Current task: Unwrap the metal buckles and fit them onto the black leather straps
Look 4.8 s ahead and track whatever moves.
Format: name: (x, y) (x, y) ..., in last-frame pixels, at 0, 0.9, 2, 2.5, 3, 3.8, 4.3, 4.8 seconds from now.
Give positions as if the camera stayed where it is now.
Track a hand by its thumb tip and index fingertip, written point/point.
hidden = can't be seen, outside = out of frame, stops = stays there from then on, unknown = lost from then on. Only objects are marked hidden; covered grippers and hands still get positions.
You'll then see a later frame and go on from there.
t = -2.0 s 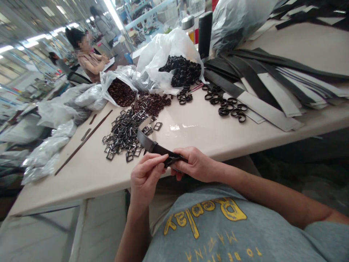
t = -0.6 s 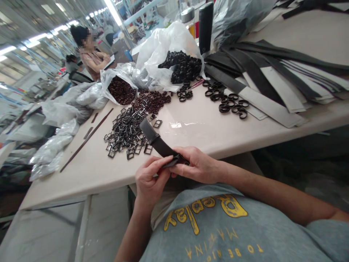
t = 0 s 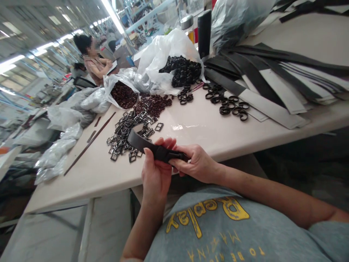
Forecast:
black leather strap with buckle: (153, 149) (144, 160) outside (342, 42) stops
black leather strap: hidden hidden hidden hidden (274, 64) (204, 169) (191, 168) (189, 163)
left hand: (144, 147)/(159, 140) (165, 164)/(169, 148) unknown
right hand: (170, 163)/(169, 162) (168, 160)/(168, 164) outside (310, 63)/(309, 66) (294, 64)/(278, 75) (229, 168)/(211, 179) (210, 163)/(211, 163) (190, 169)/(189, 156)

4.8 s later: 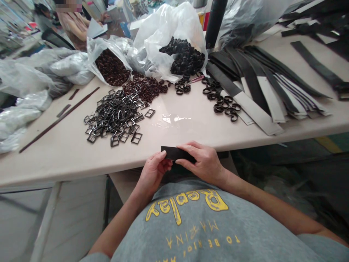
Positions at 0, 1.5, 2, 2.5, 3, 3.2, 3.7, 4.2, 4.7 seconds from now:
black leather strap: (177, 154) (189, 147) (197, 144) (197, 145) (215, 136) (240, 128) (266, 124) (257, 126) (223, 139)
black leather keeper loop: hidden hidden hidden hidden hidden hidden hidden (230, 115) (209, 129)
left hand: (166, 153)/(169, 158) (158, 180)/(167, 188) (137, 141)/(138, 140) (134, 138)/(134, 140) (126, 129)/(122, 132) (158, 120)/(155, 123) (230, 122)/(228, 119) (233, 117)/(232, 118) (213, 132)/(210, 126)
right hand: (177, 160)/(178, 148) (189, 148)/(188, 149) (196, 146)/(195, 145) (195, 147)/(194, 145) (212, 138)/(211, 138) (237, 128)/(234, 130) (260, 124)/(255, 128) (253, 126)/(251, 126) (223, 142)/(220, 142)

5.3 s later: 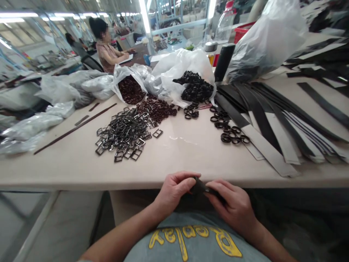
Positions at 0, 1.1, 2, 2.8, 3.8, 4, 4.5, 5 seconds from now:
black leather strap: (203, 188) (196, 188) (202, 183) (210, 173) (211, 171) (200, 187) (191, 185) (197, 180)
rectangular metal buckle: (158, 133) (158, 133) (159, 132) (167, 141) (189, 187) (188, 180) (191, 184) (196, 174)
left hand: (196, 180)/(199, 178) (188, 184)/(202, 181) (158, 136)/(160, 137) (166, 142)/(166, 134) (184, 181)/(192, 178) (183, 175)/(190, 173) (192, 177)/(192, 168) (178, 165)/(186, 170)
right hand: (209, 192)/(206, 190) (197, 195)/(192, 196) (203, 185)/(202, 190) (211, 175)/(207, 181) (210, 175)/(203, 172) (199, 188)/(188, 183) (195, 193)/(189, 194) (194, 184)/(195, 190)

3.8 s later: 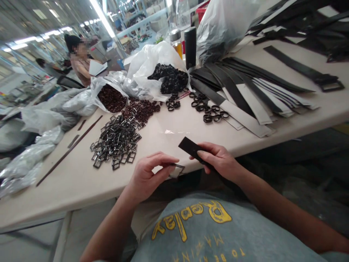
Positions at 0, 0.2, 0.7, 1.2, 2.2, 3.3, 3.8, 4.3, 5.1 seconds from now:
black leather strap: (196, 151) (188, 168) (182, 169) (185, 164) (179, 159) (181, 166) (187, 174) (194, 182) (191, 129)
rectangular metal buckle: (176, 170) (175, 165) (182, 168) (183, 158) (182, 156) hidden hidden hidden (192, 153)
left hand: (172, 167)/(177, 162) (170, 162)/(176, 159) (181, 162)/(182, 155) (165, 155)/(174, 157) (180, 161)/(176, 157) unknown
right hand: (195, 155)/(191, 155) (188, 169)/(180, 168) (187, 175)/(183, 177) (183, 168)/(187, 172) (187, 168)/(183, 171) (178, 176)/(181, 170) unknown

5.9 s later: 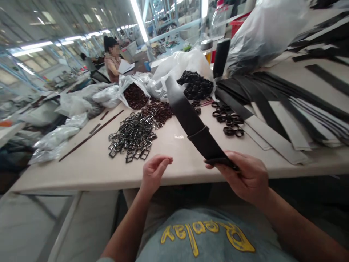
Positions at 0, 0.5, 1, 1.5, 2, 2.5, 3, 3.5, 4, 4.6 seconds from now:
black leather strap: (194, 127) (153, 133) (263, 106) (259, 113) (259, 112) (259, 110) (253, 111) (247, 113) (254, 112) (244, 119)
rectangular metal buckle: (229, 164) (190, 160) (266, 146) (263, 153) (260, 147) (258, 146) (252, 145) (248, 147) (252, 148) (253, 150)
black leather keeper loop: (198, 133) (156, 136) (263, 101) (260, 120) (259, 119) (257, 116) (252, 114) (245, 116) (251, 115) (243, 118)
black leather keeper loop: hidden hidden hidden hidden (231, 123) (240, 130) (247, 133) (251, 135) (254, 137) (247, 140)
left hand: (166, 159)/(169, 158) (139, 156)/(139, 155) (194, 130)/(196, 130) (221, 131)/(222, 130) (235, 124)/(225, 124) (241, 132)/(234, 132) (246, 133)/(239, 132) (252, 134)/(246, 134) (249, 138)/(247, 132) (243, 140)/(240, 136)
right hand: (214, 164)/(210, 165) (184, 160)/(183, 161) (263, 141)/(252, 142) (258, 146)/(251, 151) (256, 142)/(249, 149) (253, 139)/(245, 144) (245, 139)/(241, 142) (240, 143)/(238, 145) (248, 141)/(241, 147) (252, 142)/(239, 145)

